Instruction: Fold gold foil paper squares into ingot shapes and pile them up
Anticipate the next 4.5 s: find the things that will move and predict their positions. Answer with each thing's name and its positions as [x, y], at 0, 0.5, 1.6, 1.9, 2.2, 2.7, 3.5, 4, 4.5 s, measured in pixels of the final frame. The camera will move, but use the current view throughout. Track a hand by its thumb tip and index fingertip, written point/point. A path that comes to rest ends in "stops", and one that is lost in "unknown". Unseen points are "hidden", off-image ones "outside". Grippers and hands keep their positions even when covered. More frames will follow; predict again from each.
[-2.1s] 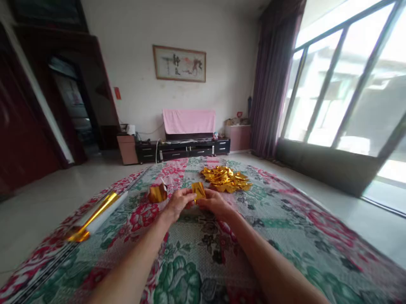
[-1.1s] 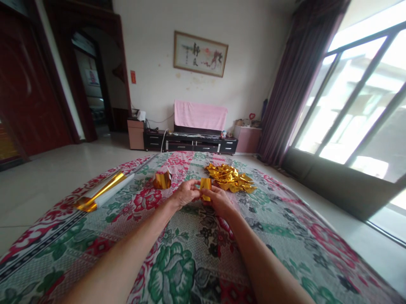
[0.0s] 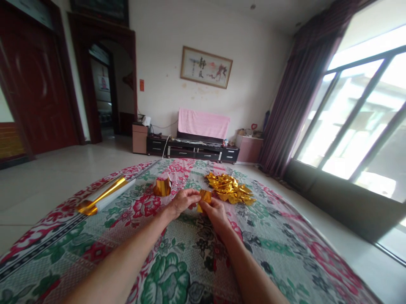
left hand: [201, 197]/[200, 197] [200, 196]/[199, 197] [200, 195]/[198, 195] [201, 196]/[200, 196] [202, 195]/[201, 195] [200, 194]/[198, 195] [195, 197]/[199, 189] stops
right hand: [201, 200]/[202, 205] [203, 198]/[199, 204] [204, 200]/[201, 204] [203, 200]/[199, 201] [203, 200]/[199, 200] [201, 199]/[198, 199] [200, 199]/[198, 198] [198, 200]/[200, 197] [201, 201]/[202, 199]

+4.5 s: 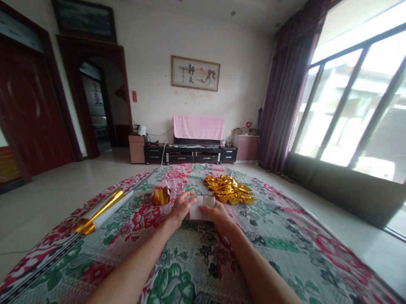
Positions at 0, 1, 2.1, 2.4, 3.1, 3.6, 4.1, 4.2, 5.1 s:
gold foil paper square with white back: [201, 208] [197, 209] [198, 217] [197, 216] [195, 214] stops
left hand: [198, 197]/[196, 194] [194, 199]/[193, 204] [196, 209]/[194, 208] [197, 209]/[193, 211] [196, 216]/[192, 215] [195, 220]/[194, 217] [193, 224]/[195, 212] [192, 224]/[195, 209] [194, 211]/[195, 207]
right hand: [200, 205]/[201, 203] [204, 205]/[202, 201] [205, 210]/[204, 200] [203, 205]/[201, 200] [202, 210]/[196, 208] [202, 214]/[195, 214] stops

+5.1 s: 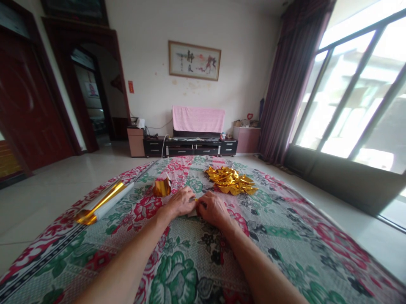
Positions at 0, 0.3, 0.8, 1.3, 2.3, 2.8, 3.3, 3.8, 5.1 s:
left hand: [196, 201]/[196, 198] [195, 202]/[197, 199] [195, 205]/[198, 196] [197, 207]/[196, 203] [199, 211]/[196, 203] [198, 210]/[196, 204] [198, 212]/[196, 204] [199, 210]/[196, 204] [190, 201]/[188, 200]
right hand: [202, 204]/[198, 207] [202, 204]/[199, 205] [202, 204]/[200, 206] [202, 204]/[200, 203] [202, 201]/[200, 200] [202, 196]/[202, 198] [202, 205]/[200, 197] [203, 216]/[198, 213] [198, 203]/[196, 207]

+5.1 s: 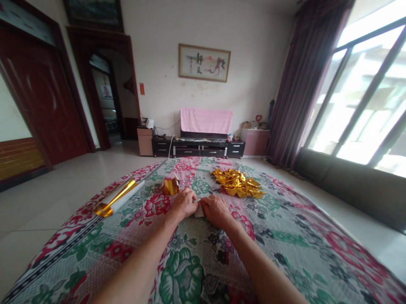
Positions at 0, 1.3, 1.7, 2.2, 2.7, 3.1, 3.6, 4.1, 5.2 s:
left hand: [197, 201]/[195, 200] [196, 200]/[201, 192] [192, 199]/[195, 194] [196, 200]/[200, 199] [197, 201]/[201, 203] [198, 201]/[201, 205] [196, 202]/[202, 199] [197, 201]/[199, 202] [198, 201]/[199, 206]

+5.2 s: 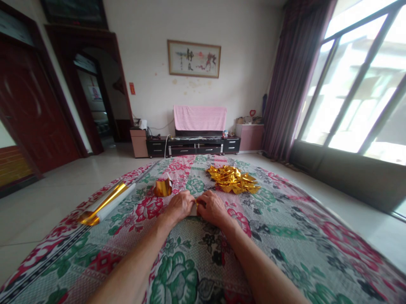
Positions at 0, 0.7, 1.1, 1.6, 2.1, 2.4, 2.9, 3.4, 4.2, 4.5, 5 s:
left hand: [192, 200]/[194, 206] [193, 201]/[194, 206] [192, 201]/[193, 206] [193, 202]/[193, 207] [192, 202]/[192, 207] [192, 202]/[193, 207] [193, 201]/[195, 206] [192, 205]/[194, 209] [184, 209]/[193, 210] [183, 211]/[190, 214] [193, 198]/[191, 197]

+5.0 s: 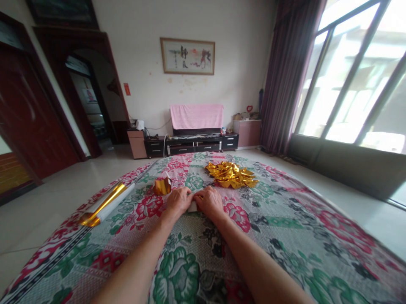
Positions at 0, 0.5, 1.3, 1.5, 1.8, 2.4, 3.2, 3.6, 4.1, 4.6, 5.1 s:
left hand: [193, 194]/[190, 194] [189, 198]/[190, 194] [191, 217]/[194, 204] [190, 212]/[193, 205] [189, 208]/[194, 206] [191, 204]/[195, 206] [189, 207]/[199, 209] [188, 207]/[199, 207] [190, 206]/[199, 202] stops
right hand: [197, 196]/[195, 196] [197, 196]/[195, 196] [197, 196]/[195, 198] [197, 196]/[196, 198] [197, 197]/[196, 198] [197, 196]/[196, 199] [199, 196]/[196, 200] [201, 201]/[197, 199] [199, 205]/[197, 204] [197, 207]/[196, 205] [198, 209]/[198, 207]

